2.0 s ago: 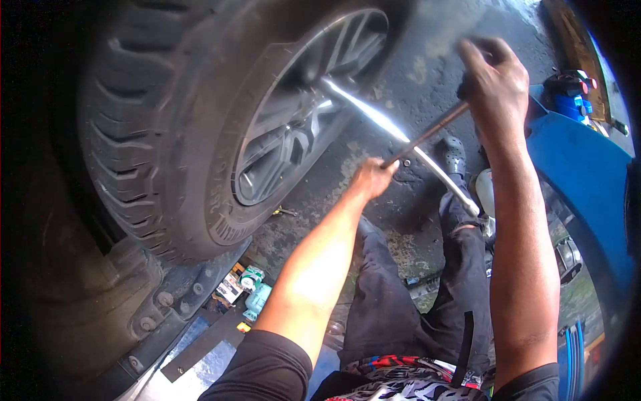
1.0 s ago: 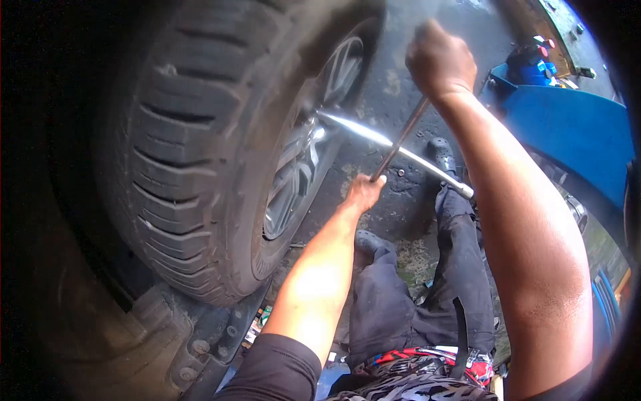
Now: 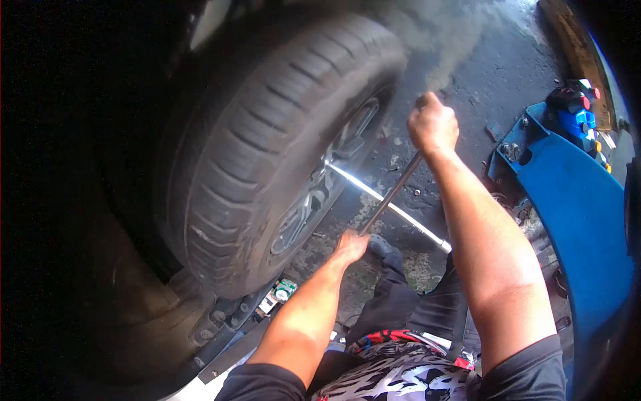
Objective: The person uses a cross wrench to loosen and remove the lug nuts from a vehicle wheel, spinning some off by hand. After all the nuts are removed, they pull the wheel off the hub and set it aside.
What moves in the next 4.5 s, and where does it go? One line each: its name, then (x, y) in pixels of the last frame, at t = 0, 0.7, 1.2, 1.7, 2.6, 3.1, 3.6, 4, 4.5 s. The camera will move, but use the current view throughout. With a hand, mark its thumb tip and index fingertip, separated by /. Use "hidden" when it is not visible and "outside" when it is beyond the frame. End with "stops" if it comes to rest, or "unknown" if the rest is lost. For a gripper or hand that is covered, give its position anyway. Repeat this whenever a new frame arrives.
metal cross wrench: (386, 202) (406, 213) (393, 204) (373, 203) (386, 195) (385, 195) (384, 195) (400, 209) (377, 216)
left hand: (368, 236)/(358, 239) (393, 231)/(383, 237) (394, 204)/(391, 205) (389, 197)/(390, 199) (378, 212)/(370, 214) (367, 227)/(359, 231) (366, 229)/(359, 235) (387, 232)/(377, 239) (376, 222)/(373, 224)
right hand: (421, 109)/(423, 103) (439, 141)/(444, 137) (385, 180)/(390, 172) (360, 222)/(354, 217) (411, 129)/(418, 124) (415, 124)/(417, 119) (414, 123)/(417, 119) (424, 140)/(427, 135) (391, 176)/(398, 168)

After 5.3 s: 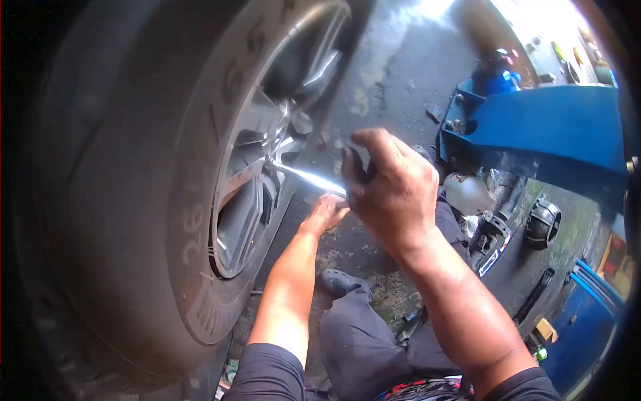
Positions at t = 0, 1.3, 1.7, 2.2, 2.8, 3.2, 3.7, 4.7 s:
metal cross wrench: (344, 193) (355, 196) (356, 195) (354, 197) (363, 202) (372, 217) (364, 210) (377, 216)
left hand: (348, 204)/(346, 202) (342, 232)/(334, 243) (339, 241)/(334, 246) (335, 246)/(330, 252) (348, 245)/(342, 253) (354, 256)/(346, 265) (346, 242)/(336, 253) (356, 243)/(347, 255)
right hand: (359, 155)/(361, 143) (374, 93)/(377, 92) (377, 94)/(374, 90) (375, 95)/(372, 90) (387, 111)/(385, 106) (408, 106)/(404, 102) (381, 85)/(391, 84) (424, 120)/(415, 119)

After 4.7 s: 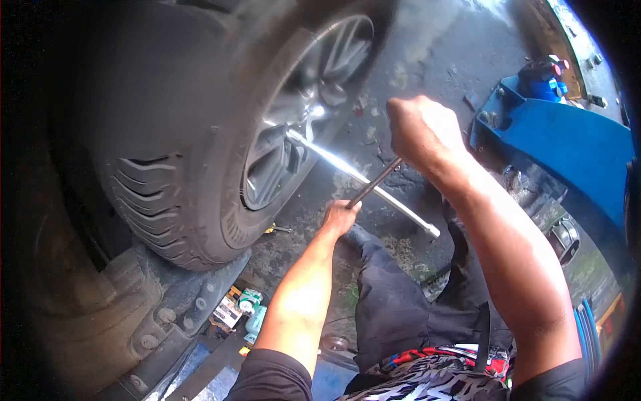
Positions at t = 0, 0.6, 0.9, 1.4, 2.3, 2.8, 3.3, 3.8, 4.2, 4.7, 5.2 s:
metal cross wrench: (372, 185) (381, 167) (375, 160) (375, 159) (402, 138) (396, 141) (399, 137) (395, 131) (394, 131) (397, 138) (401, 130)
left hand: (360, 203)/(352, 211) (371, 198)/(358, 212) (364, 191)/(350, 205) (357, 200)/(344, 209) (389, 170)/(375, 184) (377, 175)/(362, 188) (383, 173)/(367, 185) (391, 148)/(381, 151) (390, 149)/(382, 154) (395, 150)/(387, 155) (391, 159)/(381, 165)
right hand: (406, 122)/(402, 119) (410, 58)/(414, 57) (407, 49)/(416, 52) (416, 53)/(414, 49) (435, 35)/(434, 28) (440, 39)/(445, 44) (440, 37)/(443, 38) (402, 39)/(415, 39) (423, 36)/(420, 34) (429, 68)/(431, 69) (430, 49)/(431, 47)

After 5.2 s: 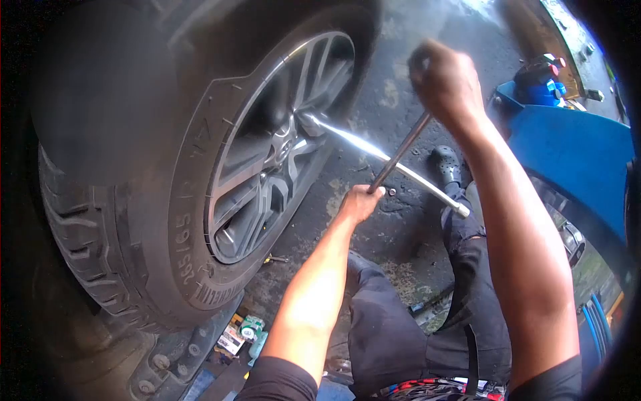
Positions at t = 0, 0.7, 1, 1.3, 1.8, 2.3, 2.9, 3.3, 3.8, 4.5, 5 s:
metal cross wrench: (392, 162) (382, 159) (382, 159) (386, 164) (379, 177) (372, 183) (368, 177) (367, 177) (371, 183) (353, 203) (353, 203)
left hand: (384, 192)/(374, 198) (360, 213)/(350, 220) (355, 222)/(348, 231) (361, 219)/(351, 229) (365, 211)/(357, 220) (354, 227)/(342, 238) (354, 226)/(336, 242) (345, 234)/(332, 245) (348, 241)/(338, 250) (339, 238)/(331, 249) (336, 244)/(329, 251)
right hand: (421, 65)/(422, 62) (421, 56)/(422, 56) (411, 64)/(415, 64) (421, 69)/(421, 68) (407, 82)/(410, 79) (398, 98)/(402, 101) (397, 91)/(400, 93) (396, 90)/(398, 88) (401, 95)/(402, 93) (385, 102)/(389, 100) (385, 104)/(388, 102)

